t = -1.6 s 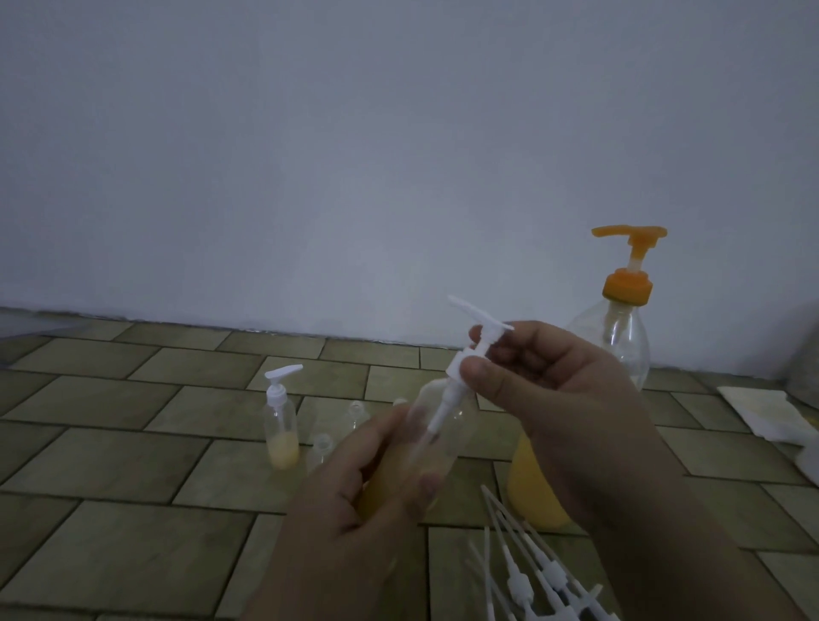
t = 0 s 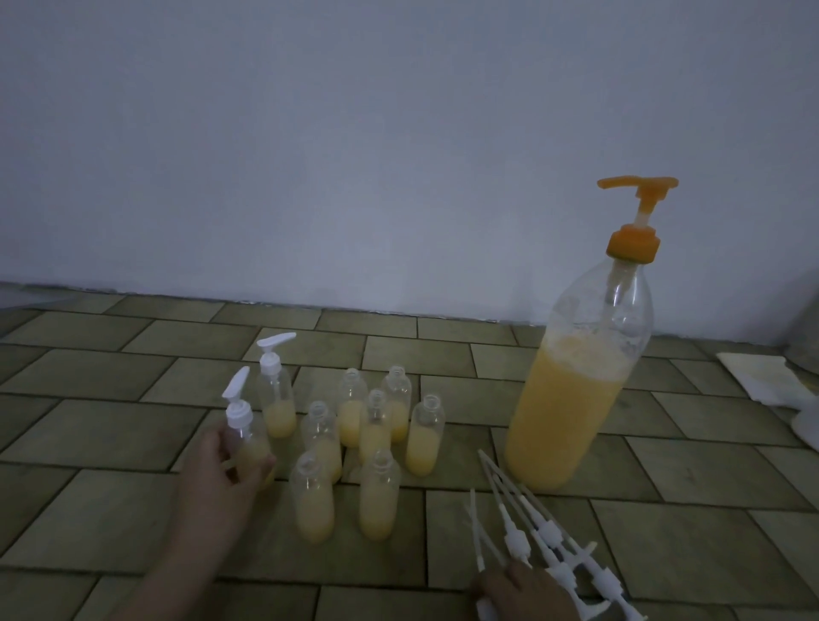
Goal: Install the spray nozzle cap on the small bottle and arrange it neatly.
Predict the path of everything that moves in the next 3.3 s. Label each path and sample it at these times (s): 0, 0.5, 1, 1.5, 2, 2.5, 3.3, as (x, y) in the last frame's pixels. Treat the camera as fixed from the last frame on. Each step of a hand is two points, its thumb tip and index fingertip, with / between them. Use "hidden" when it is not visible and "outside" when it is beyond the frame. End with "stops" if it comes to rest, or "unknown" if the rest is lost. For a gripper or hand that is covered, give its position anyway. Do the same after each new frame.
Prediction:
small clear bottle of yellow liquid: (250, 451) (221, 442) stops
small clear bottle of yellow liquid: (312, 499) (304, 495) (307, 449) (340, 470) (371, 473) (383, 458) (395, 442)
white pump nozzle cap: (489, 607) (515, 519) (526, 457) (491, 450) (438, 382) (440, 361) (443, 331)
left hand: (276, 460)/(254, 428) (343, 505)/(314, 469) (349, 482)/(334, 406) (369, 492)/(374, 408) (429, 543)/(395, 383) unknown
right hand: outside/(469, 611) (500, 531)/(513, 505) (537, 455)/(510, 422) (488, 443)/(465, 413) (414, 424)/(431, 325) unknown

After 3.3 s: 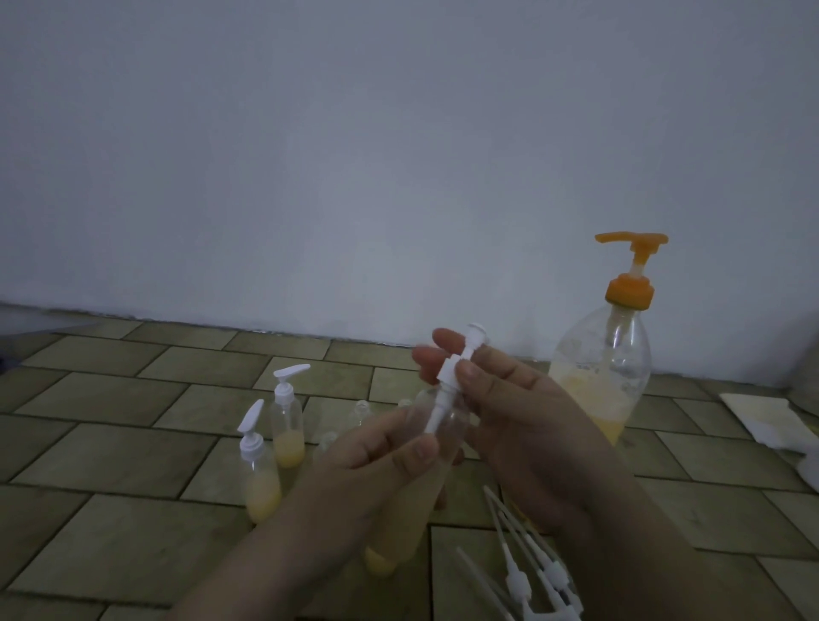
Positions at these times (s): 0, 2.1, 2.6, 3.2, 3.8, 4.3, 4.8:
small clear bottle of yellow liquid: (416, 474) hidden hidden (274, 528) stops
small clear bottle of yellow liquid: (326, 448) (326, 448) (336, 461) (347, 475) (388, 379) (392, 376) (442, 375)
white pump nozzle cap: (456, 371) hidden hidden hidden hidden hidden (261, 488)
white pump nozzle cap: hidden (511, 574) (504, 562) (508, 545) (549, 384) (549, 342) (453, 341)
left hand: (440, 451)/(465, 432) (343, 484)/(318, 436) unknown
right hand: (458, 371)/(426, 351) (513, 558)/(527, 525) (483, 549)/(496, 548) (498, 523)/(511, 530) (551, 399)/(546, 364) (563, 343)/(526, 323) (434, 351)/(446, 303)

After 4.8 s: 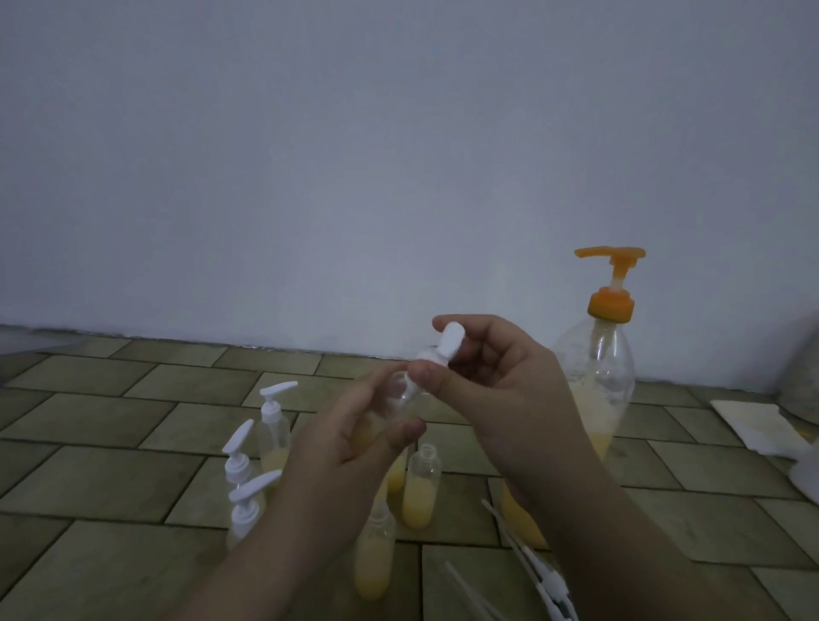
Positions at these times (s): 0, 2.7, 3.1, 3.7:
small clear bottle of yellow liquid: (374, 552) hidden hidden (385, 527)
white pump nozzle cap: hidden outside (555, 615) (534, 598)
left hand: (432, 411)/(415, 361) (418, 541)/(380, 468) (383, 528)/(379, 492) (399, 509)/(389, 481)
right hand: (414, 371)/(425, 322) outside outside (499, 610)/(513, 592)

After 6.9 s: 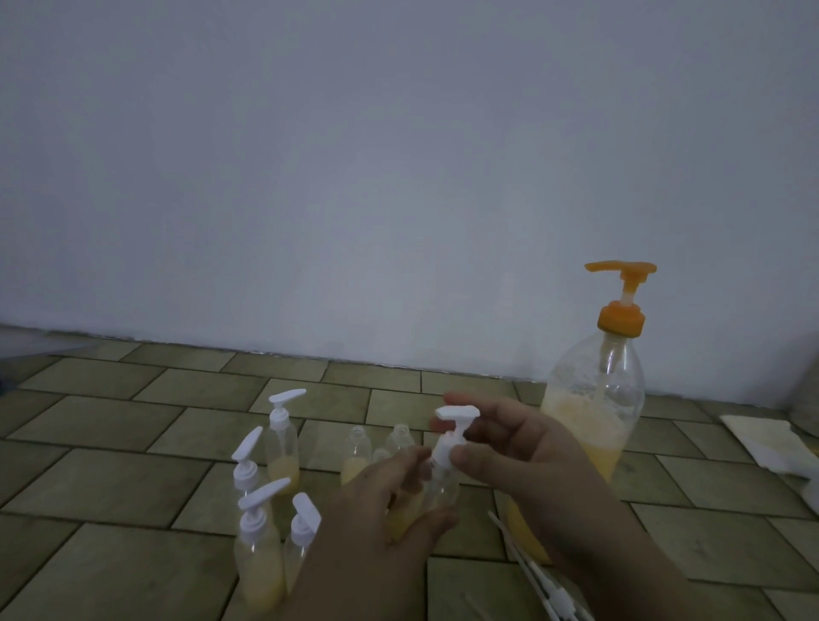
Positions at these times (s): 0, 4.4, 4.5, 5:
small clear bottle of yellow liquid: (422, 499) (394, 548) stops
small clear bottle of yellow liquid: (356, 457) hidden hidden (384, 443)
white pump nozzle cap: (449, 448) (399, 506) stops

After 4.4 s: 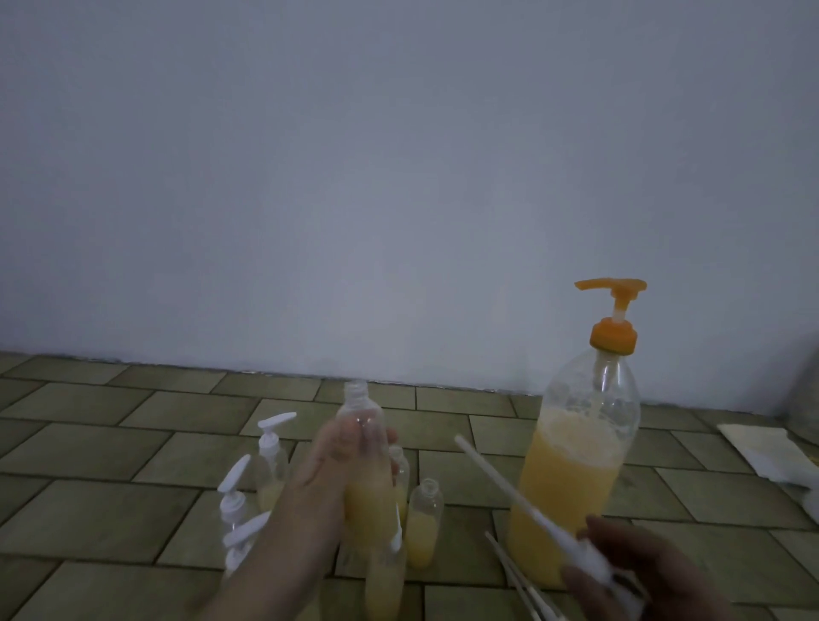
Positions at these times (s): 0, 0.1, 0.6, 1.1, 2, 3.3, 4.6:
small clear bottle of yellow liquid: hidden hidden (375, 474) (391, 495) (379, 402) (433, 484) (410, 476)
white pump nozzle cap: hidden hidden (607, 479) (426, 424) (422, 329) (451, 362) (441, 375)

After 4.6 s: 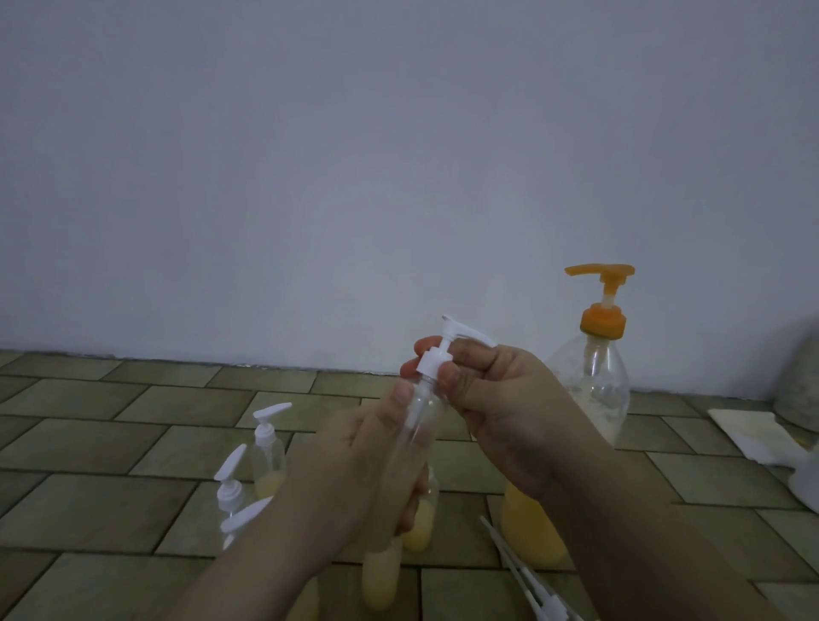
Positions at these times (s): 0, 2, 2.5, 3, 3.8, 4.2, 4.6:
small clear bottle of yellow liquid: (403, 461) (325, 518) (325, 518) (325, 518) hidden hidden hidden
small clear bottle of yellow liquid: (368, 503) (368, 503) (371, 456) (375, 394) (380, 413) (389, 434) (388, 449)
white pump nozzle cap: (434, 362) hidden (322, 449) stops
white pump nozzle cap: hidden hidden hidden (562, 585) (598, 390) (513, 390) (433, 391)
left hand: (412, 393)/(427, 441) (360, 474)/(383, 427) unknown

